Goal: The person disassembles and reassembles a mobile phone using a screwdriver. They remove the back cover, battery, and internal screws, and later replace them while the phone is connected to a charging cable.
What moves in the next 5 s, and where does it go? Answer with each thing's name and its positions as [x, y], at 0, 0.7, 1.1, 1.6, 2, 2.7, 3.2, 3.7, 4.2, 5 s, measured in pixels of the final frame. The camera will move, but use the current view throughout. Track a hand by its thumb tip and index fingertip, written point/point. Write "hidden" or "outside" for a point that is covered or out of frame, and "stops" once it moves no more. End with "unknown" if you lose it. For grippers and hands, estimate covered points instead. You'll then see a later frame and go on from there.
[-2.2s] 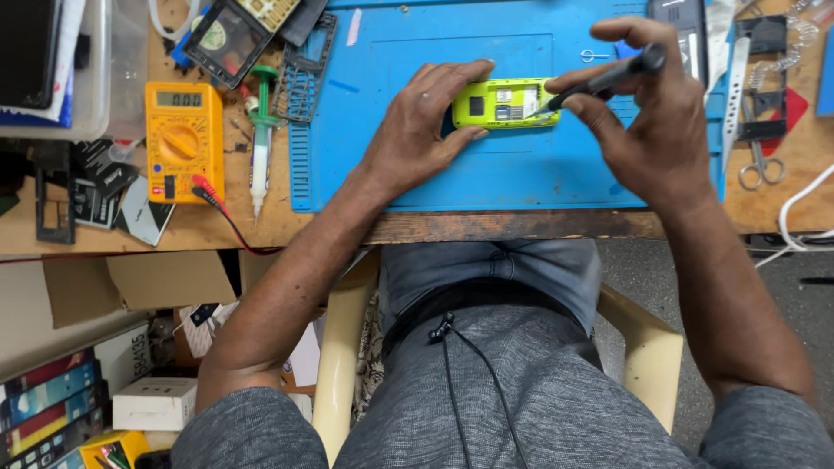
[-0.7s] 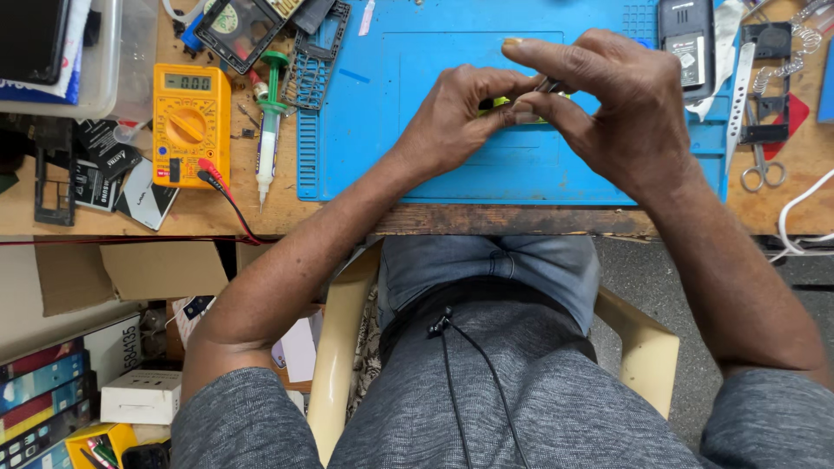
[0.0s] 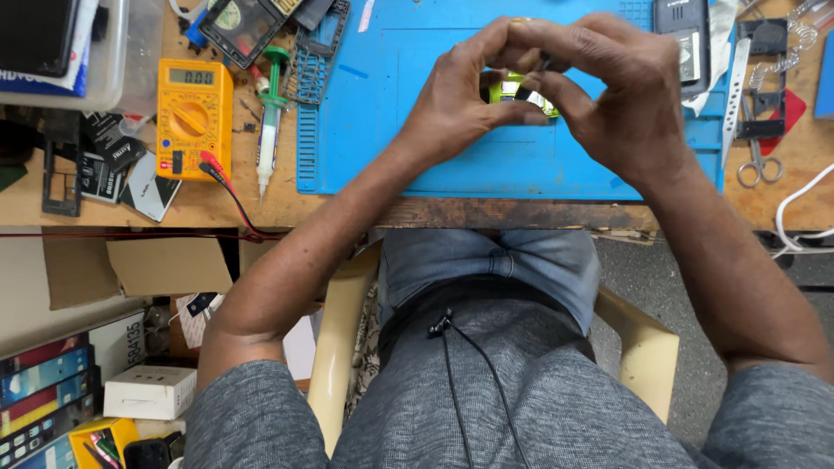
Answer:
lime green and black mobile phone: [519, 95] [513, 109] [513, 109] [507, 103] [506, 104] [503, 101] [503, 106] [504, 106] stops
black precision screwdriver: [532, 78] [528, 75] [525, 70] [530, 81] [555, 70] [543, 38] [523, 35] [535, 42] [544, 17] [537, 30]
left hand: [539, 117]/[531, 59] [528, 107]/[534, 69] [531, 117]/[523, 81] [482, 142]/[494, 72] [490, 143]/[498, 82] [493, 135]/[496, 71] [493, 137]/[497, 74] [495, 137]/[497, 72] [528, 60]/outside [540, 63]/[528, 53]
right hand: [534, 85]/[527, 25] [527, 89]/[521, 38] [523, 87]/[520, 37] [529, 96]/[532, 28] [549, 84]/[583, 14] [530, 57]/outside [525, 54]/outside [512, 57]/outside [533, 40]/outside [519, 35]/outside

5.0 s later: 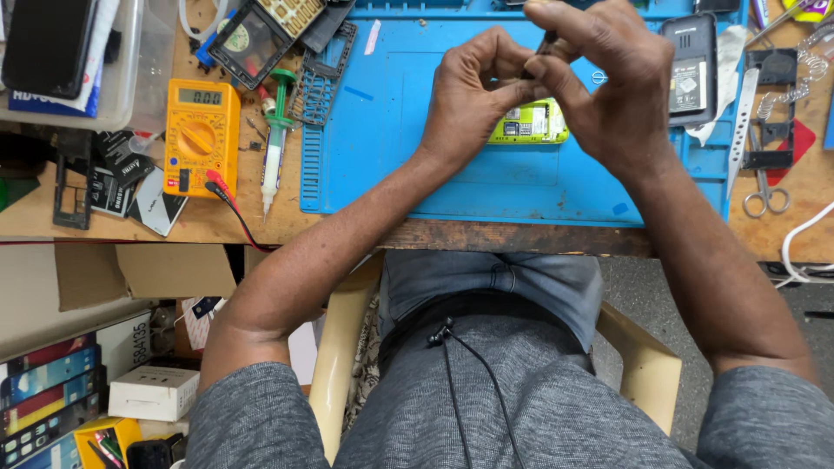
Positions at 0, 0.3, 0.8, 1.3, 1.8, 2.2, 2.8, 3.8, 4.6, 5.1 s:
lime green and black mobile phone: [523, 124] [523, 124] [523, 124] [523, 124] [523, 124] [523, 124] [510, 125] [500, 128] [487, 130] [494, 129]
black precision screwdriver: [547, 46] [553, 40] [546, 35] [541, 40] [543, 47] [542, 52] [548, 49] [504, 75] [480, 66] [479, 59]
left hand: [550, 76]/[538, 66] [545, 76]/[552, 45] [539, 73]/[540, 21] [542, 81]/[539, 38] [538, 85]/[523, 70] [499, 108]/[498, 86] [497, 111]/[501, 99] [475, 162]/[463, 105] stops
right hand: [529, 50]/[535, 4] [523, 56]/[541, 6] [528, 54]/[556, 1] [541, 55]/[551, 8] [534, 63]/[549, 13] [530, 71]/[548, 13] [528, 78]/outside [492, 90]/[527, 21] [481, 91]/[485, 28] [470, 88]/[466, 22]

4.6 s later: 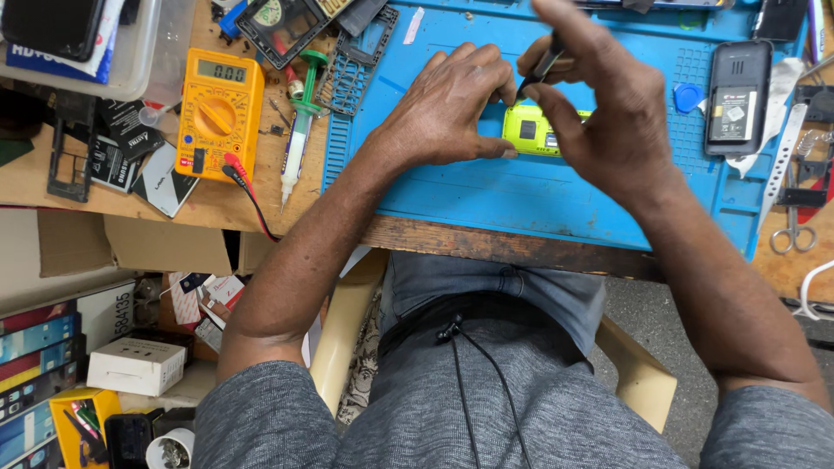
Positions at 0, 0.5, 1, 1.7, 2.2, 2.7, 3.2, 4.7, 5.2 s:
lime green and black mobile phone: [542, 132] [549, 131] [541, 131] [550, 135] [555, 130] [556, 129] [554, 127] [574, 124] [594, 133]
black precision screwdriver: [542, 65] [544, 57] [530, 70] [532, 70] [523, 81] [524, 76] [525, 71] [585, 62] [630, 36]
left hand: [508, 161]/[502, 106] [508, 158]/[501, 106] [504, 156]/[500, 102] [504, 156]/[501, 97] [503, 157]/[503, 95] [504, 155]/[499, 103] [506, 154]/[499, 102] [509, 157]/[521, 96] [518, 90]/[516, 83]
right hand: [534, 91]/[559, 26] [526, 87]/[540, 17] [512, 101]/[534, 18] [522, 88]/[525, 30] [521, 97]/[507, 77] [561, 71]/[566, 44] [525, 89]/[505, 52] [560, 84]/[626, 1] [602, 53]/outside

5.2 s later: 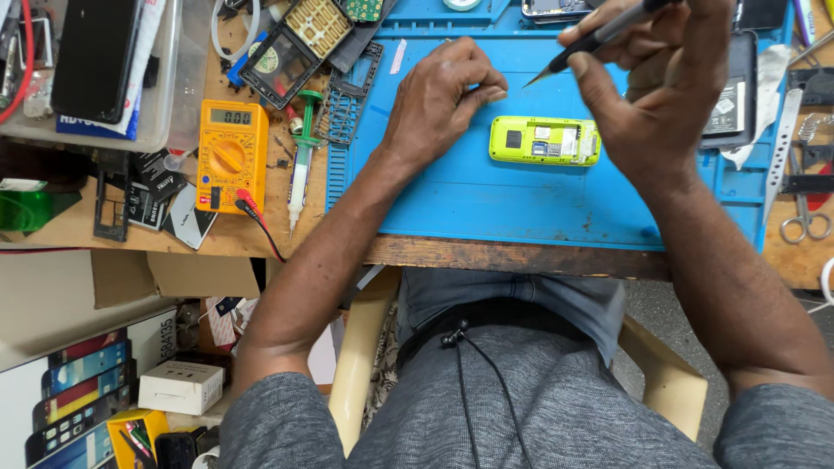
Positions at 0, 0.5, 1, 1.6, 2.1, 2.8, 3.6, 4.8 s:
lime green and black mobile phone: [545, 141] [545, 141] [545, 141] [545, 141] [545, 141] [526, 134] [529, 128] [529, 114]
black precision screwdriver: [593, 40] hidden hidden hidden [709, 58] [505, 112] [494, 120] [489, 98]
left hand: [501, 97]/[499, 91] [312, 175]/[308, 21] [263, 132]/outside [198, 152]/outside [472, 173]/[491, 66] [479, 158]/[498, 109] [491, 149]/[498, 109] [513, 132]/[497, 53]
right hand: [571, 58]/outside outside outside outside [614, 107]/outside [492, 133]/[503, 59] [490, 139]/[473, 90] [487, 113]/[462, 56]

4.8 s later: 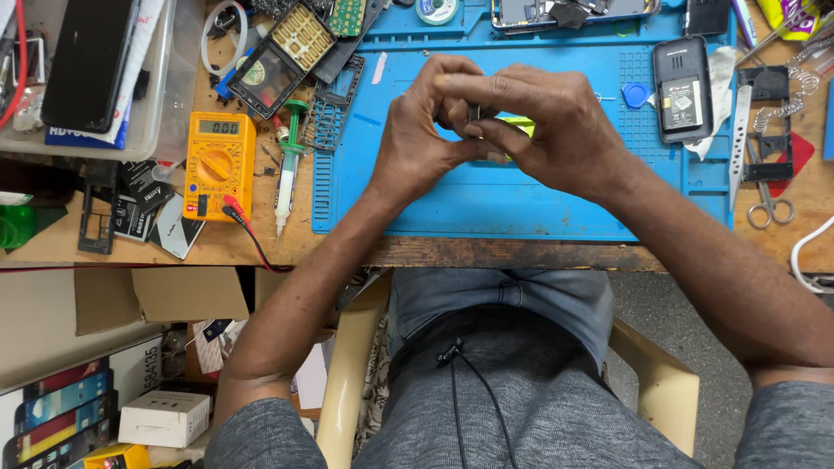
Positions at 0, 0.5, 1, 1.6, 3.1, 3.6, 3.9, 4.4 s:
lime green and black mobile phone: [513, 132] [510, 141] [512, 141] [512, 141] [526, 104] [504, 121] [515, 96] [504, 102]
black precision screwdriver: [473, 117] [477, 124] [482, 112] [483, 118] [588, 117] stops
left hand: [499, 149]/[479, 74] [487, 154]/[498, 70] [485, 153]/[486, 91] [468, 156]/[484, 95] [453, 49]/[461, 41] [449, 46]/[449, 26] [460, 53]/[463, 25] [482, 101]/[479, 83]
right hand: [472, 132]/[444, 80] [478, 143]/[462, 90] [473, 141]/[460, 81] [478, 144]/[471, 79] [536, 135]/[535, 87] [516, 152]/[513, 114] [524, 127]/[524, 96] [573, 146]/[581, 112]

